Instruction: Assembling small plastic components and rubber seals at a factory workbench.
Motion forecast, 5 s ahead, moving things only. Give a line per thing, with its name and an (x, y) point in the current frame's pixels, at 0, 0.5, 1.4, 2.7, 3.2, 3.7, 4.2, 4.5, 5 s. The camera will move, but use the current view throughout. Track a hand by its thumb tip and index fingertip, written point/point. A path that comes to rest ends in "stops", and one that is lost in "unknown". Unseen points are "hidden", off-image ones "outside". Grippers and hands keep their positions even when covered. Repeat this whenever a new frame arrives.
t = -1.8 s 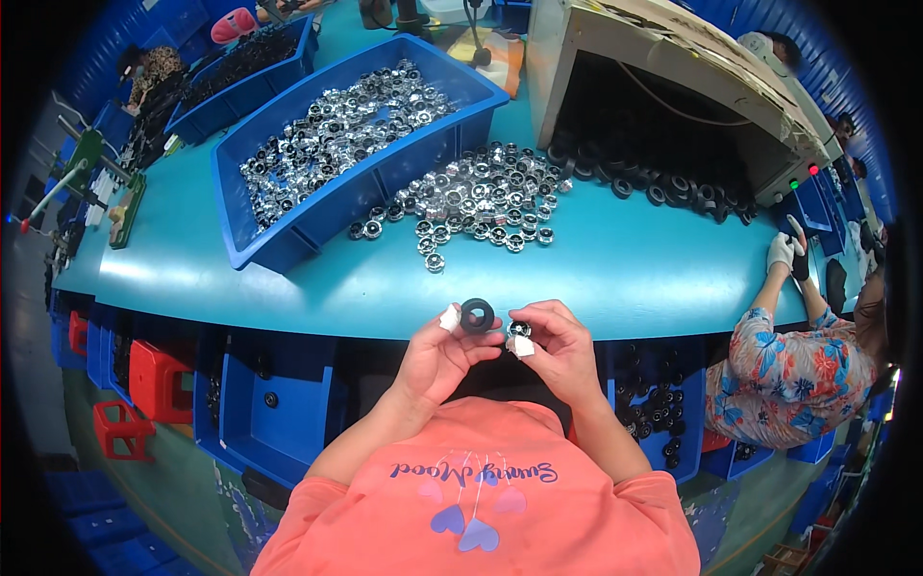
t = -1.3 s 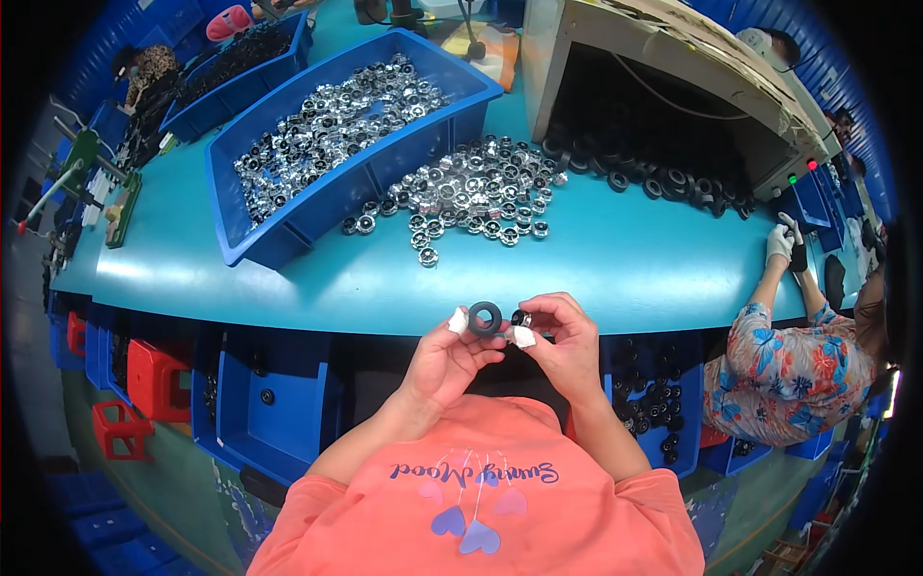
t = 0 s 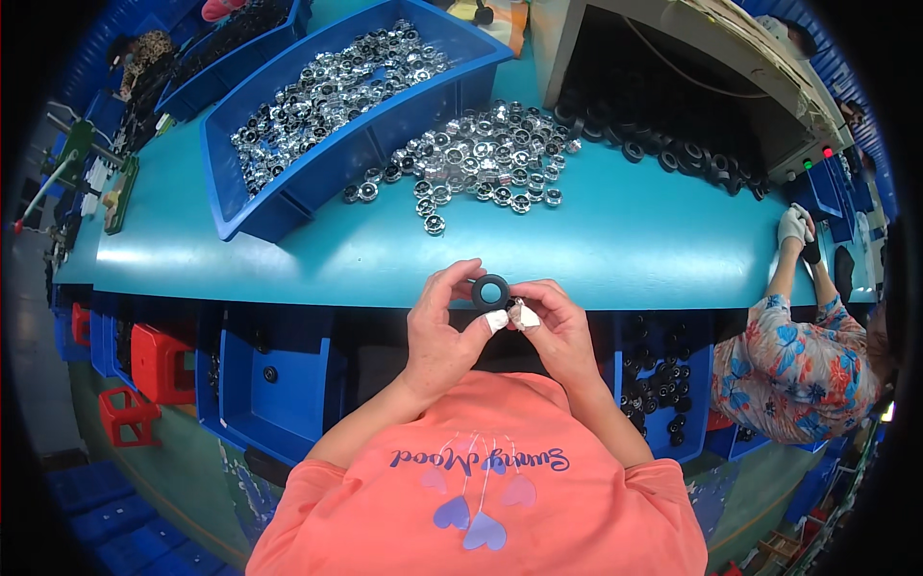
black rubber tire: (490, 292) (499, 299) (480, 293) (494, 313) (497, 316) (496, 314) (493, 304) (490, 304) (483, 307)
chrome wheel hub: (515, 305) (514, 307) (521, 304) (497, 313) (498, 315) (498, 313) (507, 309) (500, 317) (483, 317)
left hand: (495, 319)/(474, 264) (502, 332)/(493, 273) (457, 301)/(478, 261) (505, 334)/(492, 295) (501, 336)/(490, 297) (496, 335)/(489, 297) (498, 331)/(490, 286) (501, 332)/(498, 293) (476, 313)/(491, 294)
right hand: (513, 317)/(508, 293) (510, 322)/(513, 297) (515, 329)/(520, 292) (502, 331)/(499, 303) (501, 334)/(496, 304) (498, 338)/(490, 306) (503, 330)/(513, 303) (504, 333)/(510, 310) (500, 334)/(503, 298)

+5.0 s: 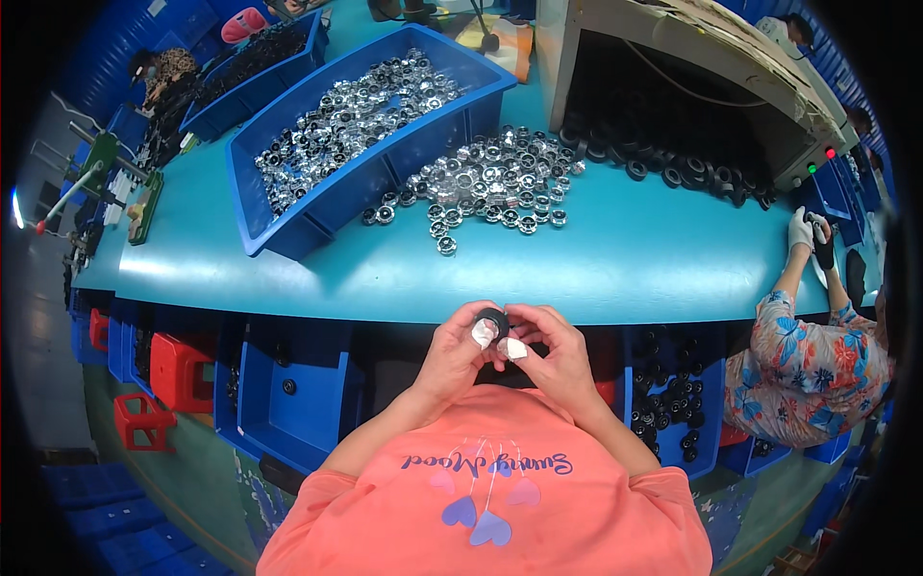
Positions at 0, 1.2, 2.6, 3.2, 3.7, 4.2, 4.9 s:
left hand: (485, 326)/(499, 309) (490, 329)/(500, 301) (486, 326)/(492, 312) (482, 322)/(486, 296) (497, 341)/(491, 285) (493, 338)/(492, 300) (486, 331)/(482, 307)
right hand: (507, 346)/(510, 312) (508, 340)/(516, 318) (502, 345)/(498, 316) (500, 340)/(495, 309) (499, 329)/(500, 303) (495, 326)/(498, 306) (498, 326)/(490, 309)

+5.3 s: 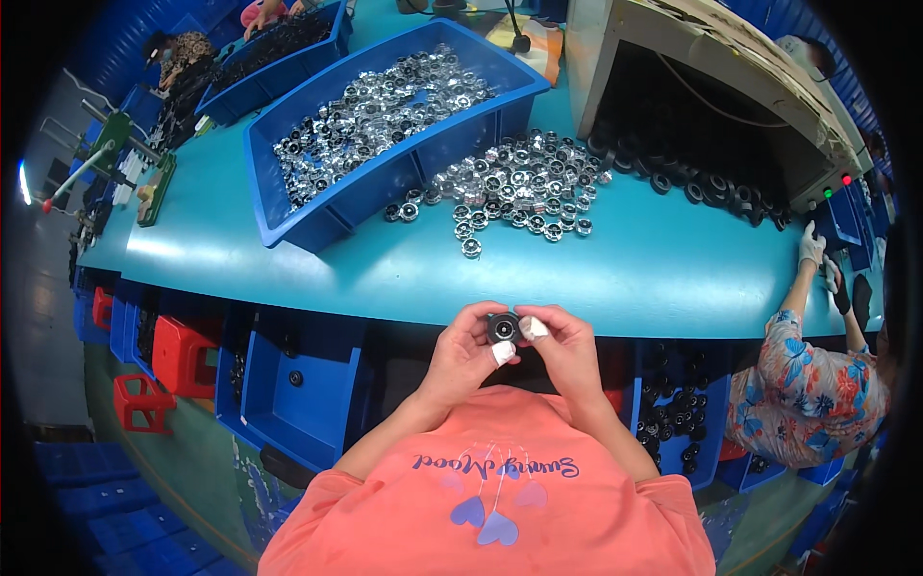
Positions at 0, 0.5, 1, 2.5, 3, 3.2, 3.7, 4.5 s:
left hand: (511, 345)/(503, 309) (499, 337)/(489, 310) (506, 339)/(499, 295) (510, 350)/(505, 308) (504, 349)/(501, 310) (512, 347)/(499, 305) (503, 343)/(490, 307) (338, 357)/(326, 328)
right hand: (521, 333)/(514, 313) (512, 339)/(510, 315) (519, 328)/(514, 305) (515, 326)/(498, 326) (516, 321)/(501, 328) (506, 325)/(482, 336) (519, 325)/(496, 328) (639, 193)/(652, 177)

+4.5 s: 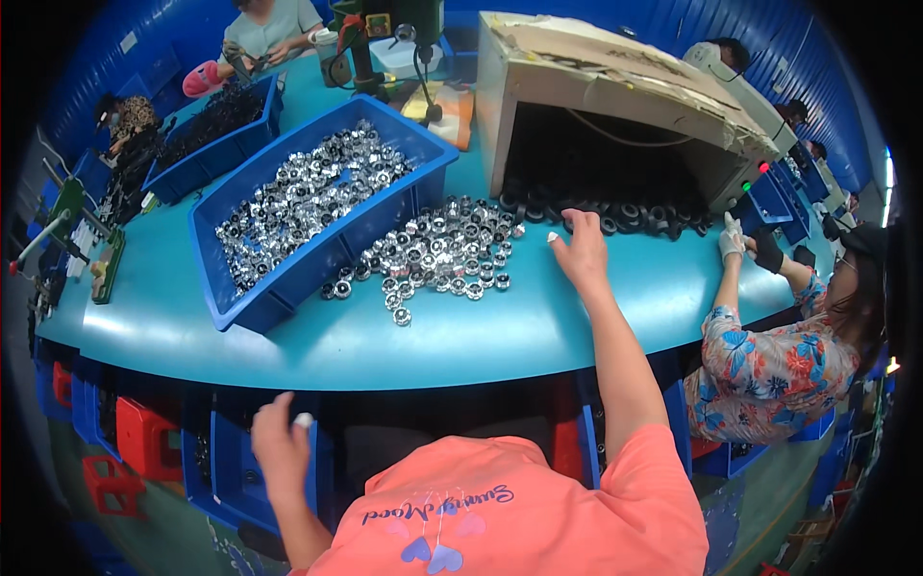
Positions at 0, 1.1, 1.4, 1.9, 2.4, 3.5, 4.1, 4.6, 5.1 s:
black rubber tire: (571, 223) (438, 374) (435, 378) (425, 378) (428, 380) (431, 377) (435, 377) (433, 387) (429, 387)
chrome wheel hub: (502, 282) (501, 300) (501, 305) (472, 360) (460, 374) (432, 383) (435, 387) stops
left hand: (298, 429)/(283, 403) (417, 379)/(436, 351) (414, 383)/(427, 359) (397, 374)/(417, 377) (404, 381)/(426, 360) (432, 386)/(434, 364) stops
right hand: (553, 237)/(563, 220) (498, 314)/(495, 282) (505, 315)/(501, 297) (474, 380)/(469, 353) (460, 394)/(458, 365) (450, 398)/(448, 371) (448, 392)/(444, 368) (454, 400)/(445, 376) (452, 405)/(443, 378)

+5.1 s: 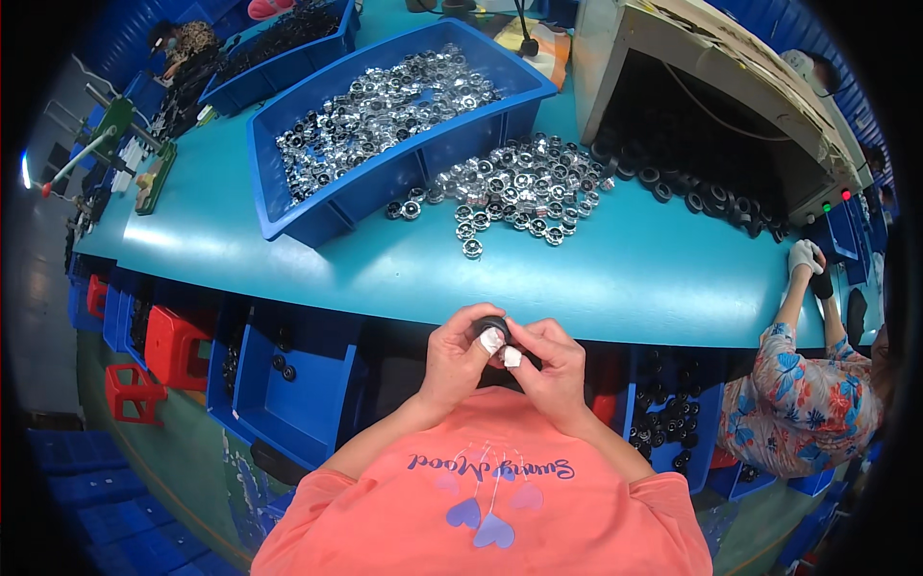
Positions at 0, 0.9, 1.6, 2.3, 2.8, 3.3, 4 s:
black rubber tire: (490, 331) (504, 324) (499, 328) (503, 326) (484, 329) (395, 374) (302, 416)
chrome wheel hub: (493, 337) (503, 327) (501, 330) (503, 326) (485, 329) (396, 374) (302, 416)
left hand: (497, 333)/(500, 309) (502, 343)/(503, 304) (507, 351)/(505, 308) (511, 353)/(507, 304) (488, 353)/(473, 308) (306, 365)/(291, 327) (519, 344)/(513, 287)
right hand: (510, 355)/(507, 324) (511, 333)/(508, 314) (520, 333)/(509, 314) (520, 326)/(510, 309) (522, 322)/(511, 303) (616, 187)/(620, 161) (543, 319)/(540, 282)

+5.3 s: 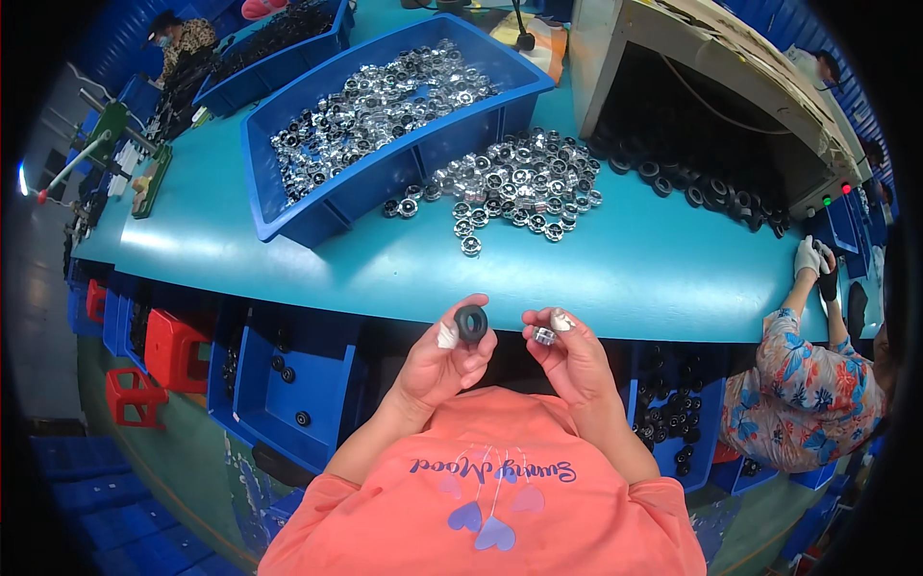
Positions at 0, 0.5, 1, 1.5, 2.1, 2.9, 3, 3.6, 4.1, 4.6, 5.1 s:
black rubber tire: (470, 323) (471, 323) (498, 334) (499, 331) (502, 330) (498, 335) (497, 335) (497, 321) (498, 310) (498, 311) (524, 314)
chrome wheel hub: (544, 336) (540, 326) (517, 333) (514, 339) (506, 337) (496, 342) (495, 342) (497, 330) (498, 316) (496, 316) (524, 318)
left hand: (448, 322)/(483, 298) (438, 309)/(494, 306) (479, 327)/(509, 311) (481, 330)/(504, 308) (503, 344)/(512, 314) (499, 343)/(505, 317) (498, 342)/(503, 317) (499, 332)/(507, 304) (498, 317)/(505, 294) (497, 309)/(506, 294) (517, 335)/(524, 291)
right hand: (554, 318)/(535, 313) (538, 328)/(524, 307) (510, 349)/(521, 323) (522, 348)/(516, 325) (522, 343)/(518, 331) (510, 347)/(506, 322) (508, 350)/(504, 325) (513, 337)/(509, 312) (513, 328)/(511, 300) (515, 327)/(513, 301) (518, 320)/(524, 304)

